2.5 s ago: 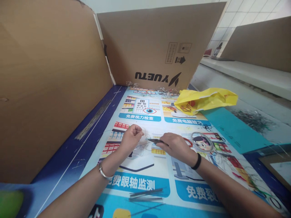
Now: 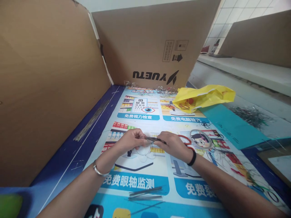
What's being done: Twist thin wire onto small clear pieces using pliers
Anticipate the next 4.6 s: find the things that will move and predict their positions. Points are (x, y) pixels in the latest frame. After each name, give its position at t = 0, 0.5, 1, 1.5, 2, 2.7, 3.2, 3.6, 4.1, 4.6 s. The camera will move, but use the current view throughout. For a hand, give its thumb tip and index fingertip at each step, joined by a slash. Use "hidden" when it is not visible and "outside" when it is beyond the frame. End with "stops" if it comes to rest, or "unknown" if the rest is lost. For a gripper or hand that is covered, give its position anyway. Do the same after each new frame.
left hand: (148, 142)/(143, 141) (147, 138)/(144, 138) (146, 134)/(142, 135) (146, 133)/(146, 136) (145, 131)/(146, 134) stops

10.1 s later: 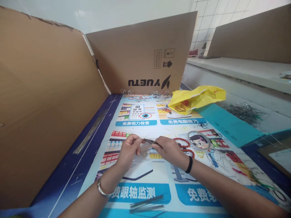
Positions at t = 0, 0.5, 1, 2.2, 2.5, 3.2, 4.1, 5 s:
yellow-handled scissors: (154, 142) (154, 143) (155, 144) (157, 141) (158, 138) (158, 139) (155, 140) (151, 128)
small clear plastic piece: (144, 148) (143, 149) (143, 150) (146, 147) (148, 143) (148, 144) (146, 147) (142, 132)
left hand: (141, 138)/(141, 142) (141, 138)/(140, 142) (140, 138)/(139, 142) (145, 141)/(144, 140) (143, 139)/(145, 139) (144, 141)/(144, 141) (144, 143)/(144, 145) (136, 138)/(141, 133)
right hand: (153, 144)/(156, 147) (153, 145)/(157, 148) (153, 146)/(157, 148) (154, 142)/(158, 146) (156, 140)/(159, 144) (155, 141)/(159, 144) (152, 142)/(156, 145) (150, 130)/(150, 127)

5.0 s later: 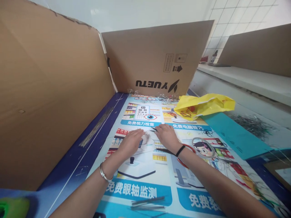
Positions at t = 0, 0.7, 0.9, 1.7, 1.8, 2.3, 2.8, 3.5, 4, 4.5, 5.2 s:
yellow-handled scissors: (156, 130) (161, 133) stops
left hand: (141, 138)/(146, 134) (143, 144)/(143, 133) (143, 144)/(143, 131) (137, 145)/(140, 135) (135, 144)/(139, 135) (133, 143)/(139, 134) (132, 144)/(138, 134) (132, 145)/(138, 134) (133, 146)/(139, 134) (134, 137)/(136, 132) (140, 147)/(139, 134)
right hand: (155, 132)/(155, 129) (146, 143)/(145, 133) (146, 143)/(146, 132) (147, 143)/(144, 131) (147, 144)/(144, 131) (147, 145)/(145, 131) (148, 144)/(145, 130) (147, 145)/(145, 130) (147, 145)/(145, 130) (152, 136)/(146, 130) (148, 145)/(143, 132)

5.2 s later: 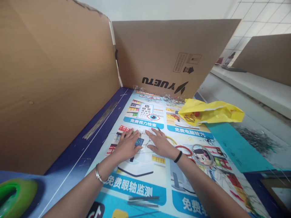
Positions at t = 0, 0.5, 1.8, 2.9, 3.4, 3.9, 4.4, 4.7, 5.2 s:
yellow-handled scissors: (164, 135) (164, 135) (165, 145) (163, 142) (163, 140) (163, 139) (163, 139) (165, 140) (166, 142)
small clear plastic piece: (143, 134) (143, 134) (152, 140) (148, 143) stops
thin wire strand: hidden hidden hidden hidden hidden hidden (153, 206) (152, 169) (151, 175)
left hand: (141, 147)/(141, 134) (139, 148)/(141, 134) (154, 146)/(155, 135) (143, 180)/(143, 180) (152, 215)/(150, 204) (152, 208)/(148, 208) (153, 200)/(150, 204) (147, 173)/(152, 173) (147, 178)/(147, 180)
right hand: (148, 146)/(145, 132) (149, 147)/(145, 132) (166, 152)/(161, 145) (166, 144)/(166, 140) (166, 144)/(166, 143) (167, 144)/(165, 143) (165, 144)/(165, 143) (163, 144)/(159, 144) (157, 176)/(156, 179)

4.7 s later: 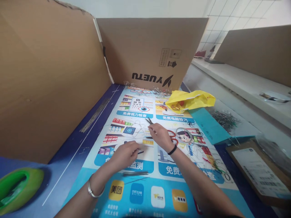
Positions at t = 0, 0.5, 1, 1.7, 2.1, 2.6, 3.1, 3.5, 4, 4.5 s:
small clear plastic piece: (140, 130) (140, 130) (140, 130) (140, 130) (140, 130) (140, 130) (138, 137) (138, 138) (136, 145) (136, 143)
thin wire strand: (142, 148) (141, 153) (144, 152) (146, 153) (144, 148) (138, 139) (137, 140) (138, 137) stops
left hand: (137, 151)/(142, 151) (138, 155)/(138, 157) (139, 154)/(135, 160) (138, 153)/(139, 157) unknown
right hand: (151, 129)/(148, 129) (146, 153)/(146, 156) (151, 162)/(153, 159) (154, 157)/(152, 161) (147, 147)/(147, 150) (145, 141)/(145, 144) (141, 143)/(142, 144) (141, 142)/(140, 143) (141, 139)/(139, 140) (138, 138)/(139, 138)

